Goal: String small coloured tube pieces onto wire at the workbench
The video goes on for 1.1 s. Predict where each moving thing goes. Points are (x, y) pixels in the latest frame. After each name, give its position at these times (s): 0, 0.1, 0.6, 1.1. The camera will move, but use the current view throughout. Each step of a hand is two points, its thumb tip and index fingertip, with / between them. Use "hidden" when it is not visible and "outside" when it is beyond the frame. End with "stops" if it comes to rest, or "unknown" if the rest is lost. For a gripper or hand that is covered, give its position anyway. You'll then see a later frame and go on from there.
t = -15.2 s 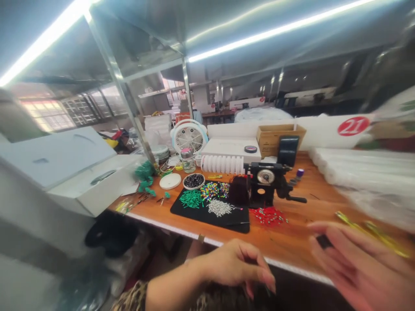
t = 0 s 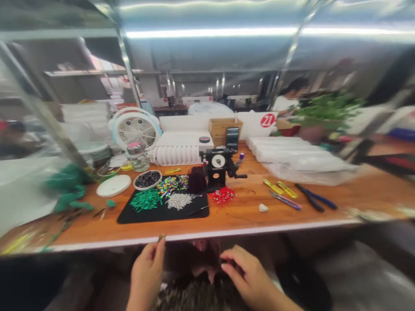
small black pad: (224, 260) (235, 254) hidden hidden
right hand: (229, 265)/(223, 264) (235, 258)/(230, 256) (229, 271)/(218, 244) (207, 272)/(199, 242)

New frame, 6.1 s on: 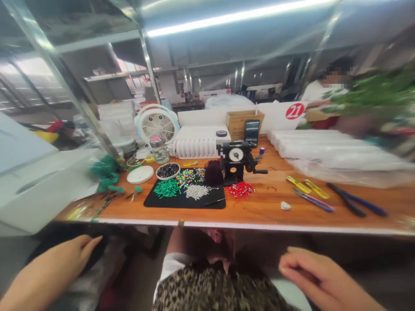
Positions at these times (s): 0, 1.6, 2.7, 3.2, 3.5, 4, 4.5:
purple-handled thread snips: (314, 200) (294, 190) (228, 234) (228, 233) (295, 185) (311, 194) (311, 194)
right hand: (280, 269)/(286, 281) (294, 197)/(289, 200) (228, 235)/(224, 255) (236, 227)/(236, 256) (297, 185)/(296, 189) (274, 218)/(272, 215) (285, 189)/(284, 194)

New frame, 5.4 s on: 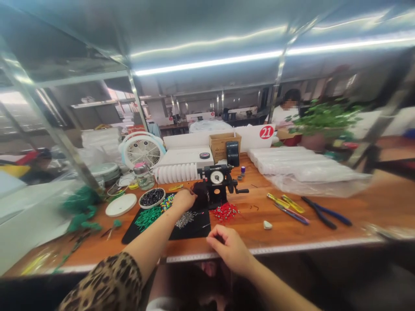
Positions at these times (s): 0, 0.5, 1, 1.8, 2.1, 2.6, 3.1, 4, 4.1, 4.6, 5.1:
short thin black wire: hidden (204, 230) (206, 239) (210, 257) (207, 249) (212, 249) (207, 256) (206, 251) (206, 250) (206, 250) (210, 245)
left hand: (198, 194)/(194, 197) (203, 227)/(202, 239) (215, 261)/(214, 262) (216, 271)/(214, 278) (215, 265)/(215, 261) (205, 255)/(205, 268) (203, 253)/(201, 274) (204, 253)/(201, 276) (205, 255)/(201, 275) (205, 254)/(202, 276) (210, 257)/(206, 282)
right hand: (207, 238)/(210, 245) (206, 223)/(204, 225) (198, 247)/(199, 255) (204, 247)/(203, 257) (202, 250)/(202, 259) (213, 239)/(216, 250) (203, 261)/(209, 274) (206, 260)/(209, 273) (207, 260)/(210, 274) (206, 260)/(210, 273) (212, 265)/(217, 284)

